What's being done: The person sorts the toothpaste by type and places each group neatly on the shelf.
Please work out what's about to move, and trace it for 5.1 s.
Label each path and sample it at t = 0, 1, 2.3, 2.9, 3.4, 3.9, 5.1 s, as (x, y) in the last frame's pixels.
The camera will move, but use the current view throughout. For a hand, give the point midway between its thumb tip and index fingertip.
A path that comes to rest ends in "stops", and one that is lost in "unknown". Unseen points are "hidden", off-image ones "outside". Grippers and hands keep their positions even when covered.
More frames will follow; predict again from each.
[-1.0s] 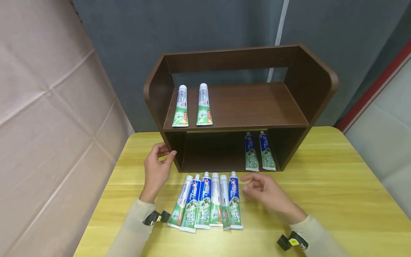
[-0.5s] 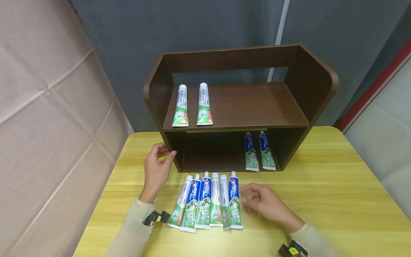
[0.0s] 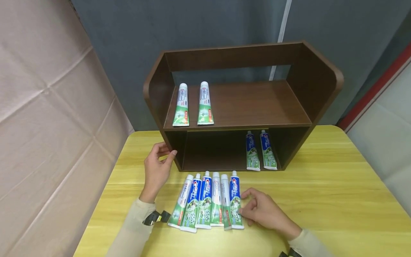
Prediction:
blue and green Crest toothpaste tube: (236, 201) (235, 201) (238, 199) (239, 197) (237, 192) (237, 186) (236, 172)
right hand: (240, 207) (235, 211) (240, 212) (242, 210) (242, 207) (241, 203) (240, 188)

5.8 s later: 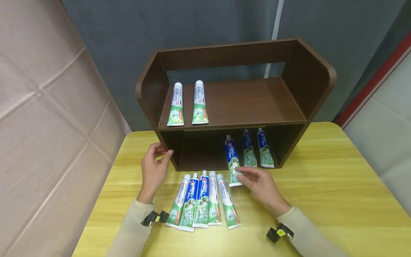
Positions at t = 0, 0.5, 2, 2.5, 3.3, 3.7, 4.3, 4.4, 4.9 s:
blue and green Crest toothpaste tube: (232, 161) (232, 156) (233, 149) stops
right hand: (237, 175) (237, 170) (237, 160) (236, 160) (235, 159) (237, 159) stops

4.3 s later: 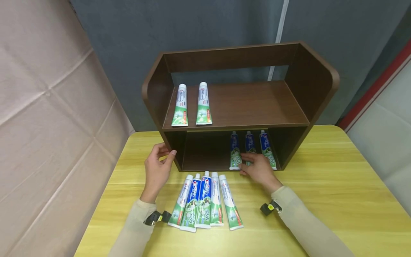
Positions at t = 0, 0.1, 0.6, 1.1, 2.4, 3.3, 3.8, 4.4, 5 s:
right hand: (240, 161) (241, 161) (240, 163) (240, 169) (230, 187) (224, 188) (224, 190) (227, 188) (229, 184)

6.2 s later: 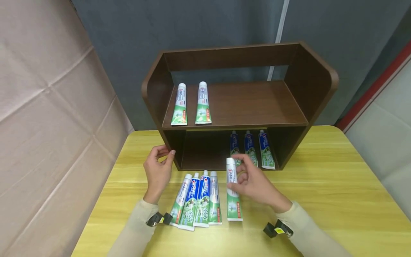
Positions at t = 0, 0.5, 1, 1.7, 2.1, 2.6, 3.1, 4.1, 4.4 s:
white and green toothpaste tube: (233, 190) (236, 186) (237, 185) (237, 181) (239, 178) (241, 172) (241, 164) (240, 145) (240, 140)
right hand: (230, 173) (233, 169) (234, 166) (235, 161) (237, 157) (240, 151) (241, 142) (240, 122) (240, 118)

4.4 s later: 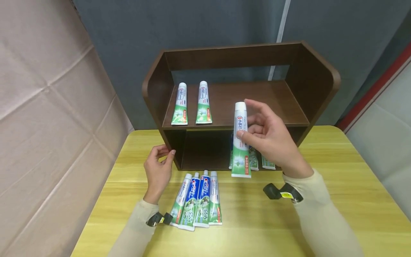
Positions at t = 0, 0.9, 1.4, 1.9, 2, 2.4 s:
white and green toothpaste tube: (241, 140) (235, 127) (233, 120) (232, 113) (231, 112) (230, 108)
right hand: (241, 118) (236, 103) (233, 96) (232, 91) (232, 90) (230, 85)

